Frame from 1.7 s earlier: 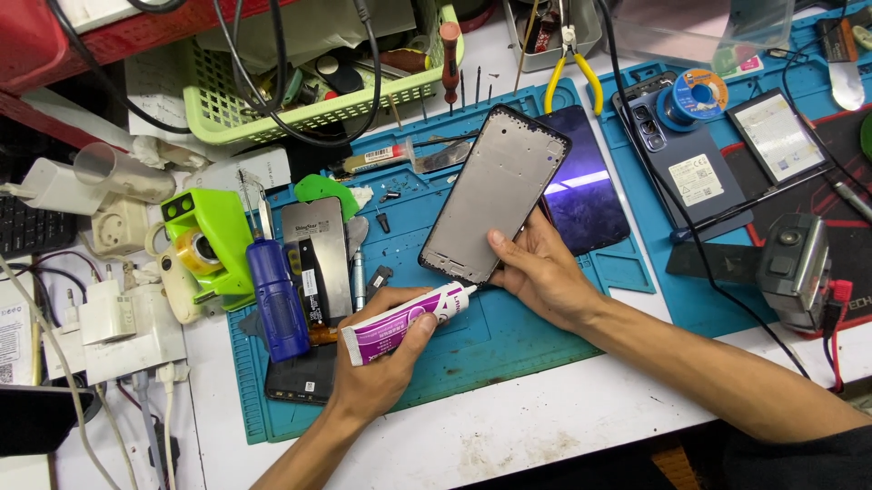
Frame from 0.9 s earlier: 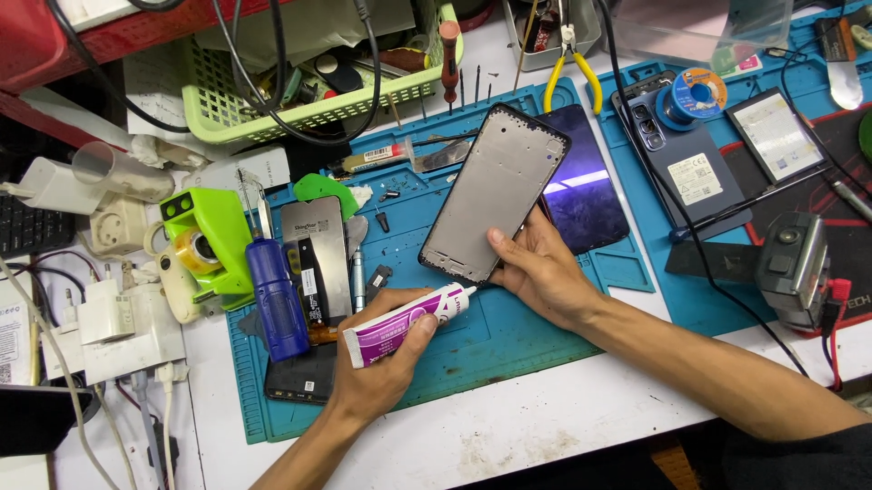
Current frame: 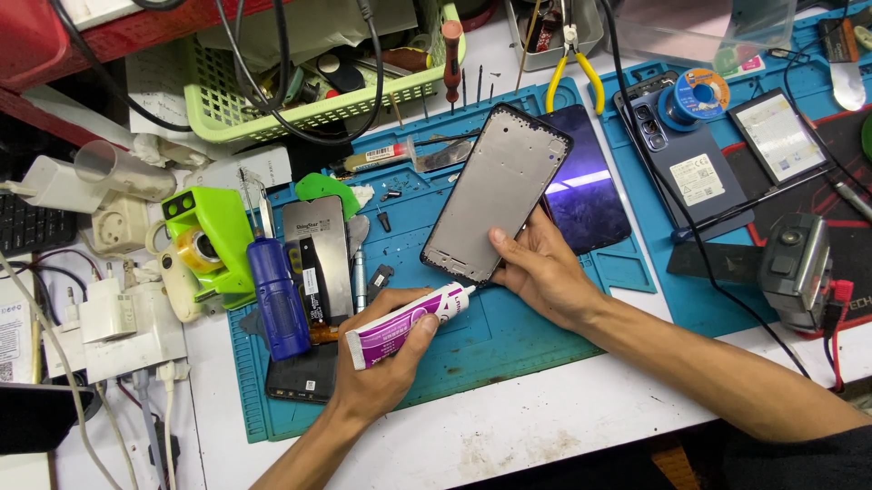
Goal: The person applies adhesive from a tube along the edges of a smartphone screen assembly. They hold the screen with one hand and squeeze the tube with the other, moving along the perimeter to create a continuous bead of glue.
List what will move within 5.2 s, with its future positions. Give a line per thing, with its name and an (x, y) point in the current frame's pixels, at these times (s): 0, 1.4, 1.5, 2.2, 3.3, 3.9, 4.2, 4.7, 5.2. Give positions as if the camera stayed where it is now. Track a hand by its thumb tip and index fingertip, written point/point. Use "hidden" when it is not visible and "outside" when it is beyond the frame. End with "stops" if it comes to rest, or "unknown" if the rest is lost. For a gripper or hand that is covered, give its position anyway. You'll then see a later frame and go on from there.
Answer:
purple and white glue tube: (406, 324) (396, 324) (396, 324) (396, 324) (397, 325) (389, 324) stops
left hand: (433, 320)/(437, 298) (423, 317)/(424, 291) (427, 318)/(428, 293) (426, 318)/(427, 290) (425, 318)/(425, 291) (417, 315)/(415, 291) (415, 314)/(412, 289) (417, 315)/(412, 289) (410, 312)/(406, 287)

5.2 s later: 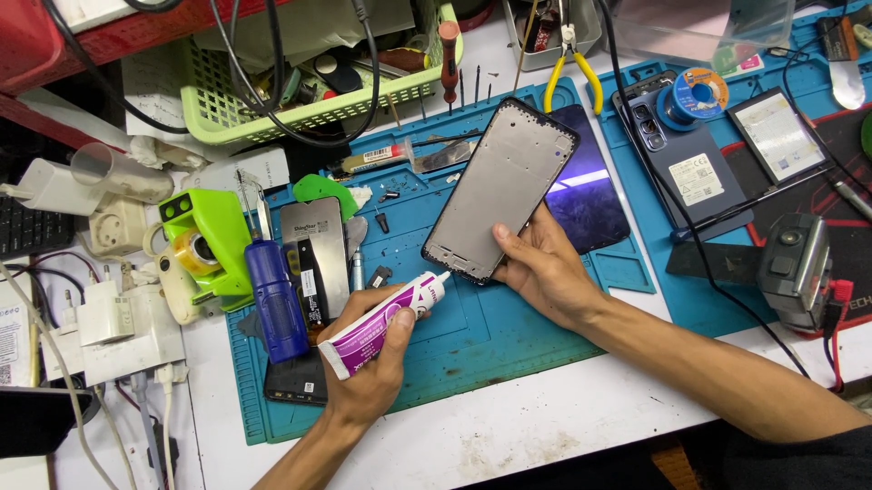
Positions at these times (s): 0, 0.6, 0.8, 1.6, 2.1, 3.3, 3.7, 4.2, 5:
left hand: (408, 313)/(404, 288) (411, 314)/(407, 289) (408, 313)/(404, 288) (406, 312)/(402, 287) (401, 310)/(395, 284) (394, 308)/(386, 281) stops

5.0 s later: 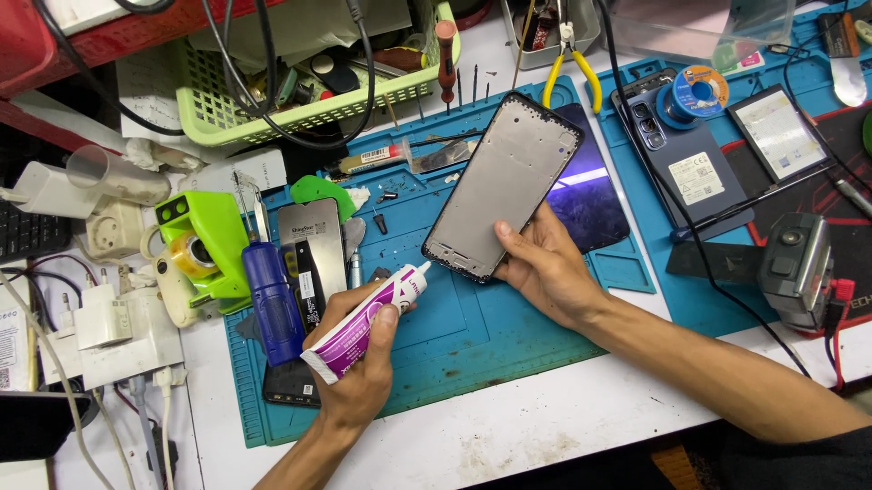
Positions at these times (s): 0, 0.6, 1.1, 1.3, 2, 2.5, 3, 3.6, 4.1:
purple and white glue tube: (364, 320) (361, 320) (358, 319) (331, 313) (361, 343) (315, 323) (275, 317) (280, 315) (270, 314)
phone frame with silver plate and black rim: (501, 186) (502, 187) (502, 187) (500, 188) (466, 222) (454, 227) (444, 240) (462, 266) (446, 286)
left hand: (390, 310)/(381, 282) (388, 310)/(377, 280) (383, 309)/(374, 279) (360, 300)/(349, 277) (358, 338)/(394, 343) (307, 322)/(349, 316) (251, 312)/(303, 296) (256, 310)/(305, 293) (250, 312)/(296, 294)
right hand: (502, 227)/(497, 177) (501, 227)/(497, 178) (502, 226)/(499, 177) (501, 229)/(497, 179) (487, 251)/(466, 204) (500, 237)/(470, 219) (583, 184)/(458, 205) (536, 204)/(495, 235) (496, 255)/(448, 249)

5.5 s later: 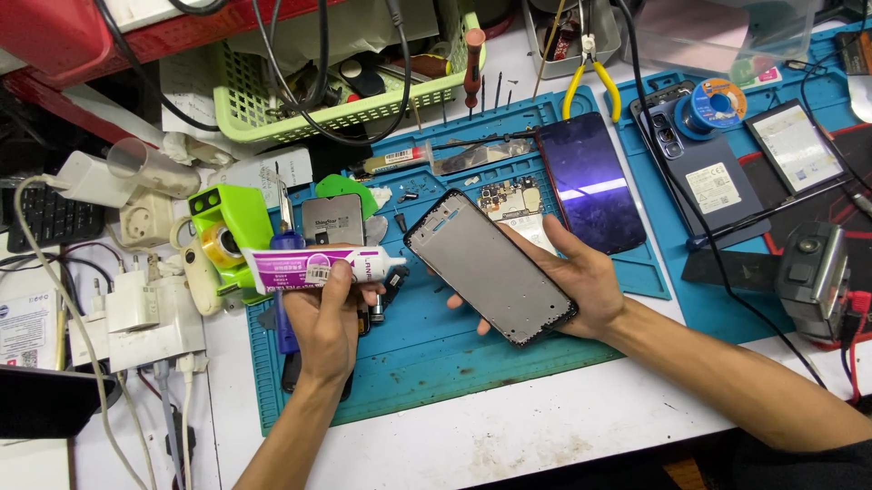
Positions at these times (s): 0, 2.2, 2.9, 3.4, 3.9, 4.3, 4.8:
purple and white glue tube: (320, 268) (338, 300) (337, 300) (335, 298) (333, 298) stops
left hand: (338, 261)/(355, 256) (362, 278)/(373, 271) (361, 279)/(371, 272) (356, 277)/(367, 272) (354, 278)/(362, 270) stops
right hand: (549, 216)/(461, 222) (524, 245)/(468, 231) stops

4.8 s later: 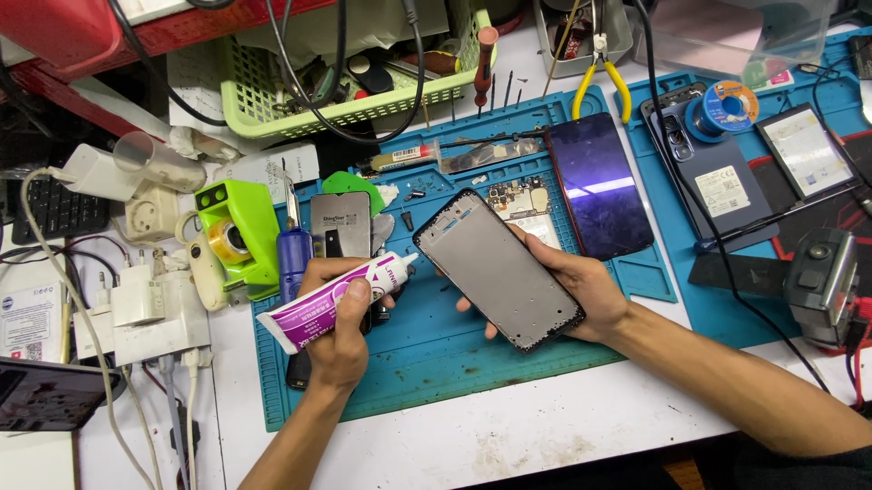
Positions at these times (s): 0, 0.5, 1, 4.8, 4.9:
purple and white glue tube: (334, 299) (330, 296) (333, 298) (362, 311) (358, 310)
left hand: (357, 279)/(365, 271) (353, 275)/(360, 264) (357, 278)/(365, 268) (388, 296)/(395, 288) (384, 294)/(392, 285)

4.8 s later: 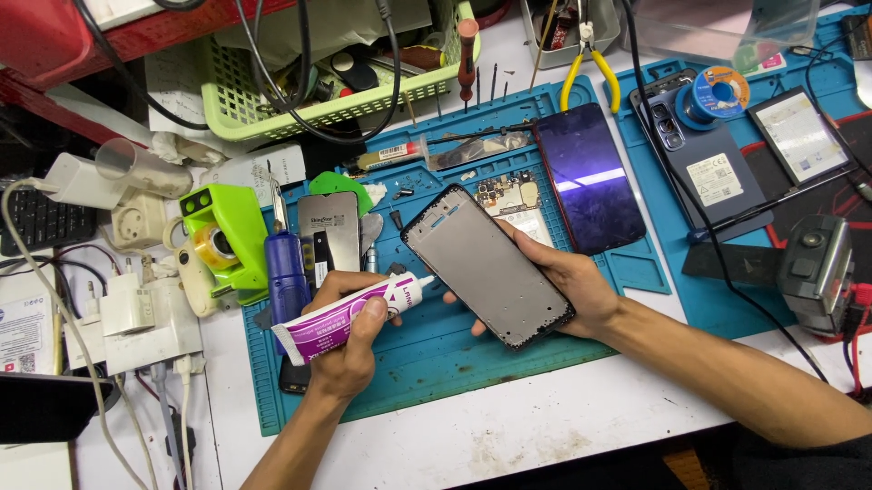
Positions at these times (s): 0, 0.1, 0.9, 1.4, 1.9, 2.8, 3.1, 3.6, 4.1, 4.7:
purple and white glue tube: (349, 314) (345, 313) (337, 312) (336, 311) (337, 311) (350, 318) (365, 324) (381, 332) stops
left hand: (375, 298)/(383, 289) (370, 296)/(379, 287) (365, 292)/(372, 282) (364, 292)/(371, 281) (364, 292)/(370, 282) (378, 300)/(385, 291) (394, 310)/(403, 299) (412, 318)/(419, 307) stops

